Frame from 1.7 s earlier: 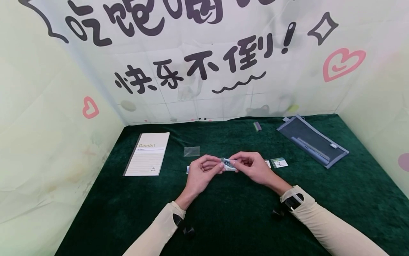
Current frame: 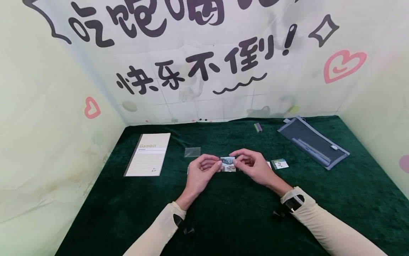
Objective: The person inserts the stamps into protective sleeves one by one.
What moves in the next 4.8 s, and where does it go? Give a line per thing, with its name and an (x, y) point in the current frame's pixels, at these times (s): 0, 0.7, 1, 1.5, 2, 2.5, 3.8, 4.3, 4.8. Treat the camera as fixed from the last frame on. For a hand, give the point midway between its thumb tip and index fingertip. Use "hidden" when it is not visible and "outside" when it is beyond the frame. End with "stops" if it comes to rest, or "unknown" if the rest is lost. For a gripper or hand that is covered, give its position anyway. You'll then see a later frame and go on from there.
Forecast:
dark teal and white stamp: (228, 161) (227, 161) (227, 162) (225, 163) (222, 165) (222, 165) (212, 165) stops
clear plastic stamp sleeve: (227, 161) (226, 161) (226, 162) (225, 163) (222, 165) (222, 165) (212, 165) (210, 168) (210, 168)
left hand: (220, 161) (219, 161) (221, 162) (221, 163) (223, 166) (224, 166) (209, 163) stops
right hand: (234, 159) (234, 161) (234, 163) (233, 165) (232, 168) (232, 168) (216, 162) (213, 164) (213, 164)

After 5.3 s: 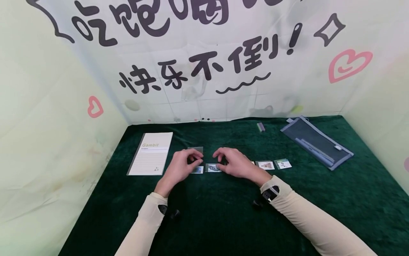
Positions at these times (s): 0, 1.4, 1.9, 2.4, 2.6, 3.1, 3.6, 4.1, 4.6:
blue-green stamp with white border: (198, 169) (196, 168) (199, 166) (212, 161) (223, 159) (242, 164) (249, 164) (246, 165) (245, 163)
clear plastic stamp sleeve: (196, 150) (195, 150) (195, 150) (196, 148) (202, 147) (227, 157) (229, 162) (227, 161) (228, 164)
left hand: (203, 159) (191, 151) (191, 151) (191, 151) (199, 150) (225, 164) (228, 168) stops
right hand: (215, 162) (198, 168) (202, 167) (215, 162) (226, 159) (244, 164) (250, 163) stops

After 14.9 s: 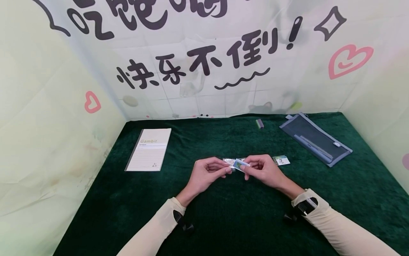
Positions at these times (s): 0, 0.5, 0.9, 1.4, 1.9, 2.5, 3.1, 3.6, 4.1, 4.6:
blue-green stamp with white border: (240, 165) (239, 168) (239, 168) (239, 170) (235, 166) (232, 165) stops
right hand: (243, 168) (242, 171) (242, 173) (242, 175) (239, 169) (240, 167) (239, 169) (239, 170) (239, 172) (233, 168)

